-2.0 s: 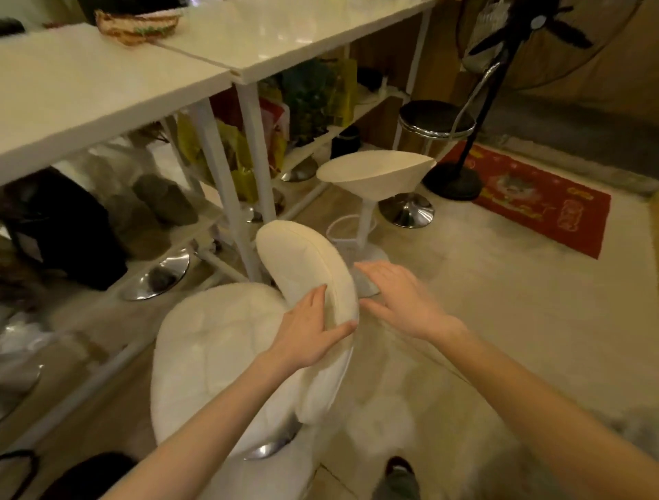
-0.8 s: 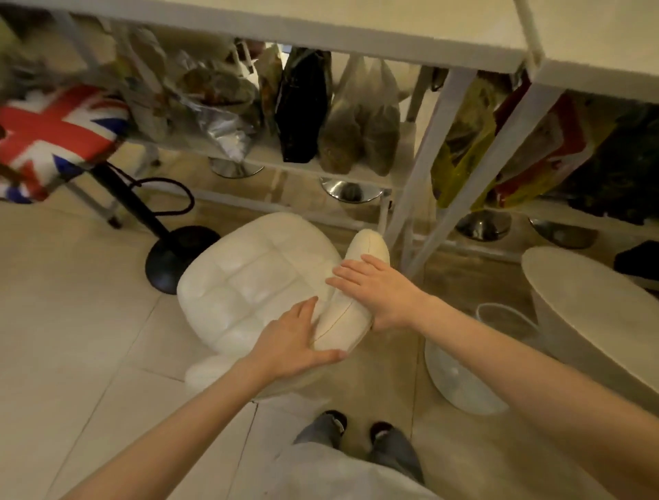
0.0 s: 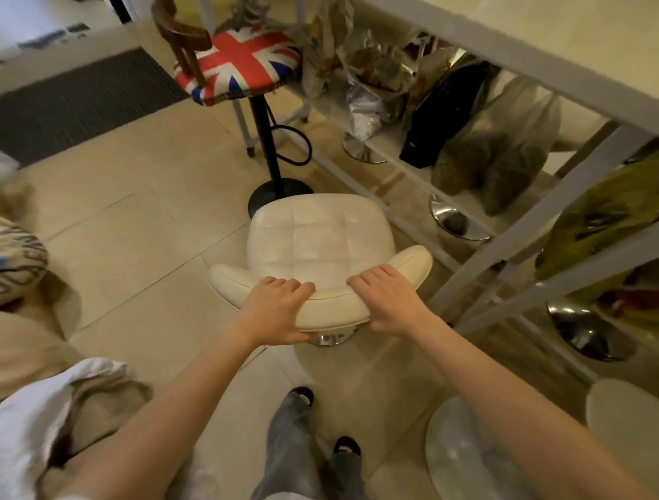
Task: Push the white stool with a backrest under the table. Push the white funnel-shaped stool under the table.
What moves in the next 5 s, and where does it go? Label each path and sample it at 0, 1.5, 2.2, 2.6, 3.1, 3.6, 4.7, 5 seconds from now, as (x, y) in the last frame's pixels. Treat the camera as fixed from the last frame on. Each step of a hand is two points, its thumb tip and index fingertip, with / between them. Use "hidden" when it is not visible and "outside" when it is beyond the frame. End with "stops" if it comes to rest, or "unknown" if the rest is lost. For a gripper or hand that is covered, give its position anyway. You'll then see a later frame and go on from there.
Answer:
white padded stool with backrest: (321, 263) (354, 214) (353, 204) (341, 198) (341, 203) (340, 205) (349, 197) (419, 286)
left hand: (315, 336)/(304, 297) (351, 240)/(346, 212) (333, 229)/(336, 199) (286, 206)/(297, 182) (272, 195)/(287, 175) (264, 187)/(282, 168) (265, 181)/(287, 160) (261, 164)/(313, 130)
right hand: (364, 322)/(355, 288) (395, 236)/(387, 210) (369, 230)/(369, 204) (311, 228)/(326, 203) (297, 222)/(312, 200) (285, 214)/(304, 196) (285, 199)/(310, 173) (269, 185)/(322, 144)

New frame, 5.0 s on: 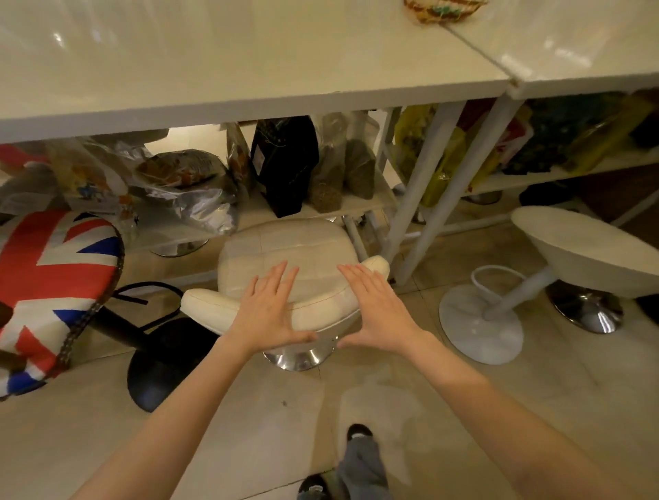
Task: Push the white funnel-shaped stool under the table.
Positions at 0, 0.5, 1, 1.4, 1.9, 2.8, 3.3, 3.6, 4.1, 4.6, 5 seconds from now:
white funnel-shaped stool: (582, 253) (582, 253) (582, 253) (582, 253) (575, 250) (563, 257) (554, 237) (547, 225) (544, 216) stops
left hand: (320, 335)/(296, 261) (555, 305)/(552, 219) outside outside outside/(655, 275) (628, 302)/(641, 294) (605, 276)/(618, 266) (591, 260)/(603, 249) (585, 247)/(596, 238) (606, 250)/(614, 241) (620, 249)/(625, 240)
right hand: (333, 342)/(340, 261) (540, 314)/(595, 243) outside outside outside (656, 297)/(647, 290) (630, 265)/(620, 261) (618, 251)/(608, 249) (611, 243)/(603, 243) (622, 237)/(610, 233) (627, 231)/(613, 228)

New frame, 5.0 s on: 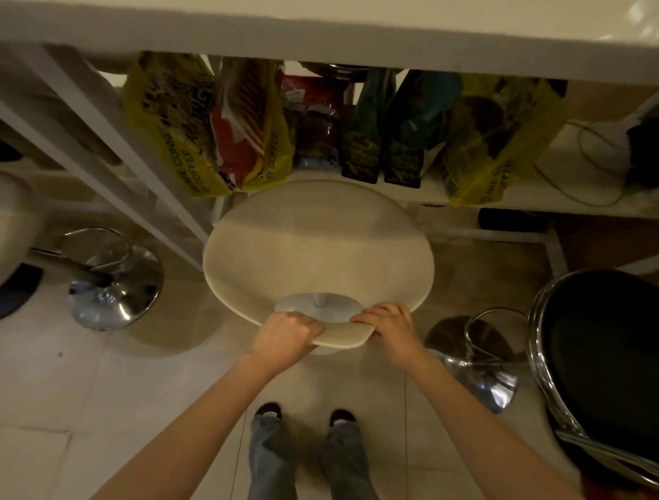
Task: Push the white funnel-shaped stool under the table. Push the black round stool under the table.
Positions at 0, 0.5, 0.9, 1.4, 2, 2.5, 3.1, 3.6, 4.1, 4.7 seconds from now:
black round stool with chrome rail: (605, 366) (605, 366) (605, 366) (605, 366) (625, 370) (587, 351) (582, 349) (574, 335) (578, 311) (576, 318)
left hand: (304, 355)/(308, 346) (309, 347)/(307, 344) (402, 364)/(411, 289) outside outside outside outside outside outside outside
right hand: (361, 328)/(351, 315) (353, 335)/(363, 295) (452, 366)/(501, 307) outside outside outside outside outside outside outside

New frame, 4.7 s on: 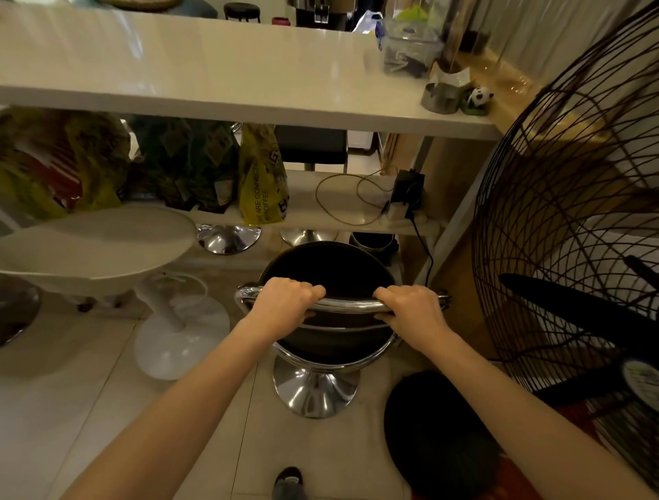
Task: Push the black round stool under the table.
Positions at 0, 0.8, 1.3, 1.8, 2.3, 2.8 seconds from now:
black round stool with chrome rail: (326, 303) (322, 308) (318, 281) (316, 255) (318, 245) (313, 244)
left hand: (316, 307)/(321, 290) (307, 313)/(314, 297) (295, 272)/(305, 256) (294, 228)/(303, 213) (295, 218)/(300, 205) (306, 224)/(309, 196)
right hand: (381, 322)/(381, 303) (372, 336)/(374, 318) (356, 296)/(357, 277) (350, 255)/(351, 235) (348, 237)/(348, 219) (342, 235)/(340, 194)

